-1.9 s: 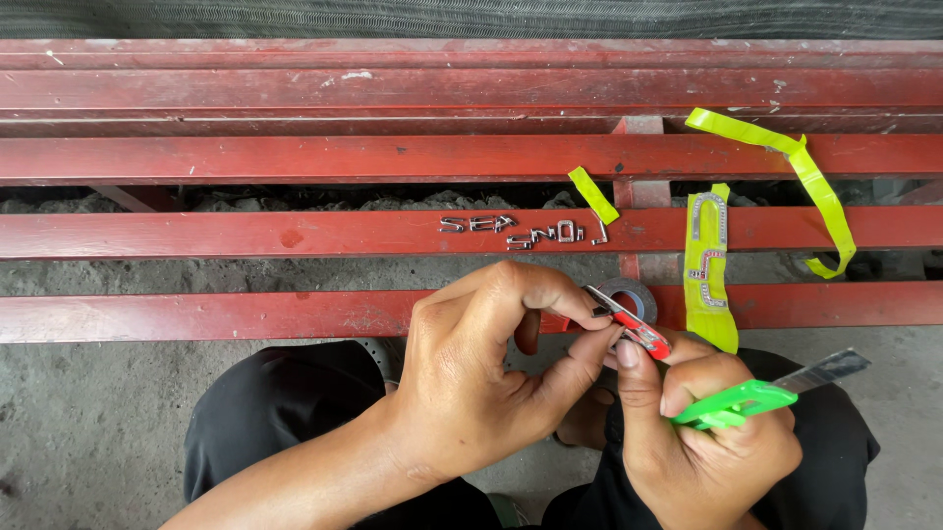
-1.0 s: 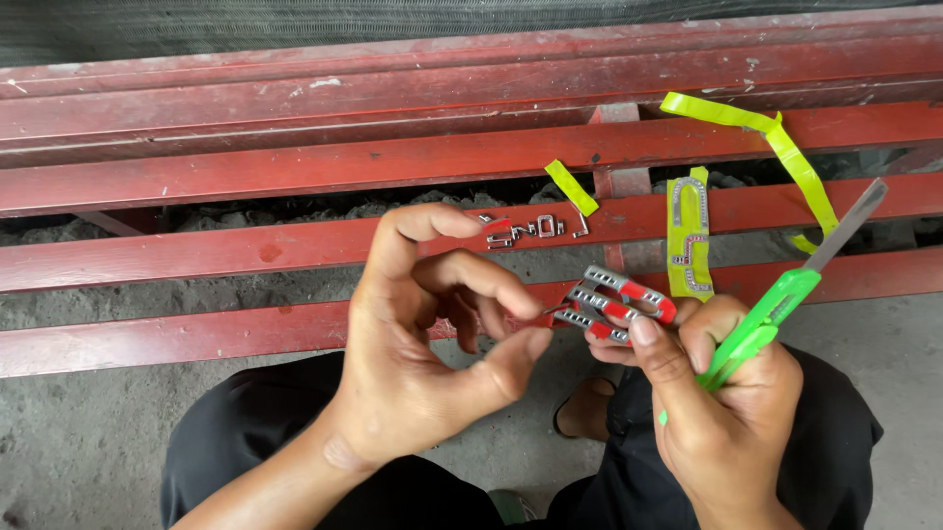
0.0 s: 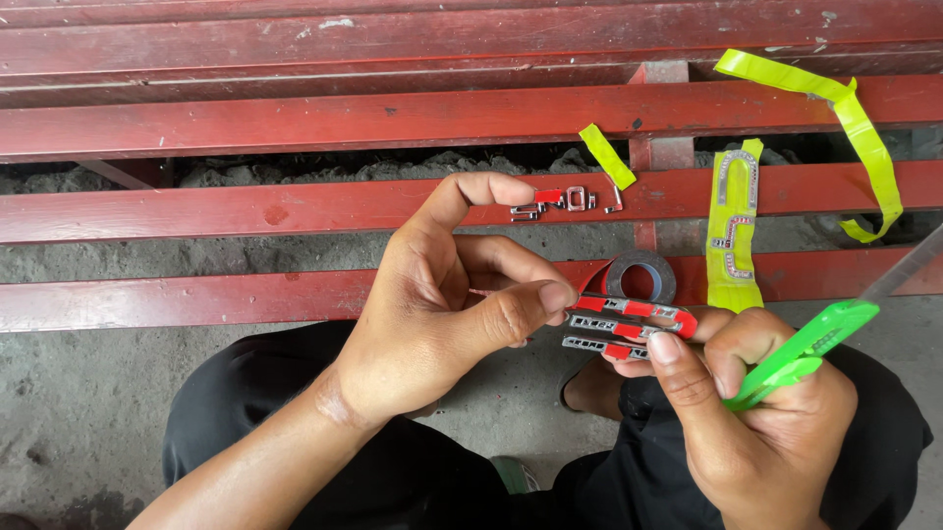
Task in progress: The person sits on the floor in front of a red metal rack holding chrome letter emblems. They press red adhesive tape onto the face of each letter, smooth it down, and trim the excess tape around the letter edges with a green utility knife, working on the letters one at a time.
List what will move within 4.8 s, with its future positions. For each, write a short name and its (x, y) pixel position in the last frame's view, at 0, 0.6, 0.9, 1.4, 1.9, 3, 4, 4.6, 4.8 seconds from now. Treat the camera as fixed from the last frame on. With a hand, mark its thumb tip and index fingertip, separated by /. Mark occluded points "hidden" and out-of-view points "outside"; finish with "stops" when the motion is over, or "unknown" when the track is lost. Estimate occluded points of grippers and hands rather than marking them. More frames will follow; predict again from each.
chrome letter E emblem with red tape: (628, 327) (625, 324) (626, 322) (629, 329) (629, 335) (621, 330) (680, 334) (810, 367) (766, 343)
green utility knife: (825, 331) (818, 333) (820, 333) (822, 347) (816, 362) (819, 356) (863, 414) (877, 463) (826, 457)
small piece of red tape: (548, 196) (545, 196) (543, 198) (550, 197) (549, 195) (545, 190) (573, 184) hidden hidden
left hand: (541, 303)/(528, 195) (545, 298)/(523, 198) (555, 302)/(526, 202) (565, 314)/(533, 200) (567, 321)/(532, 199) (563, 306)/(526, 196) (605, 308)/(558, 191) (676, 334)/(662, 323) (640, 322)/(613, 320)
right hand: (661, 345)/(721, 386) (659, 343)/(715, 385) (659, 343)/(715, 386) (665, 351)/(714, 395) (662, 357)/(713, 402) (676, 356)/(724, 389) (762, 370)/(770, 399) (919, 408)/(874, 378) (868, 392)/(828, 353)

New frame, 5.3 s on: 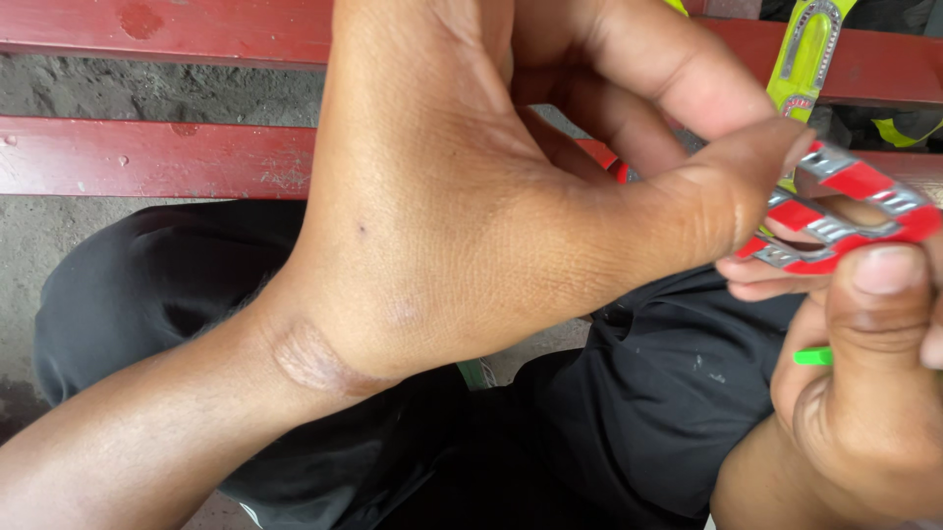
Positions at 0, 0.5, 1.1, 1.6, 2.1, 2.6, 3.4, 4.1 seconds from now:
chrome letter E emblem with red tape: (835, 211) (739, 180) (739, 166) (759, 157) (758, 169) (714, 184) (743, 191) (740, 204)
green utility knife: (813, 356) outside outside outside outside (899, 245) (889, 227) (922, 243)
left hand: (767, 160)/(696, 22) (692, 83)/outside (678, 109)/outside (670, 86)/outside (733, 127)/outside (693, 124)/outside (687, 176)/outside (686, 195)/outside
right hand: (830, 246)/(836, 264) (800, 215)/(844, 279) (796, 196)/(831, 260) (802, 181)/(831, 249) (803, 179)/(829, 242) (761, 203)/(784, 266) (747, 219)/(787, 289) (764, 224)/(778, 290)

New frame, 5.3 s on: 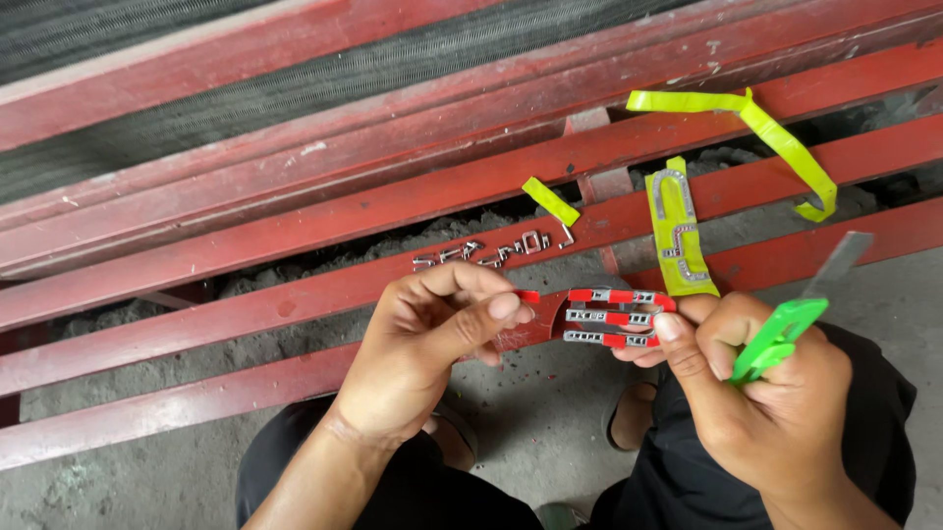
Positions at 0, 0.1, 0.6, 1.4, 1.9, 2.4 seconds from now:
chrome letter E emblem with red tape: (616, 318) (616, 318) (618, 321) (628, 314) stops
green utility knife: (788, 324) (787, 331) (802, 351) (810, 351) (821, 355) (824, 372)
small piece of red tape: (529, 297) (543, 310) hidden hidden (589, 328) (584, 325)
left hand: (498, 308)/(506, 301) (517, 318)/(524, 317) (546, 318)/(560, 322) (552, 325)/(563, 318) (558, 333)/(569, 323) (561, 336)/(569, 328)
right hand: (665, 322)/(709, 370) (666, 323)/(712, 373) (667, 332)/(713, 379) (677, 323)/(725, 379) (679, 321)/(728, 374) (677, 326)/(724, 384)

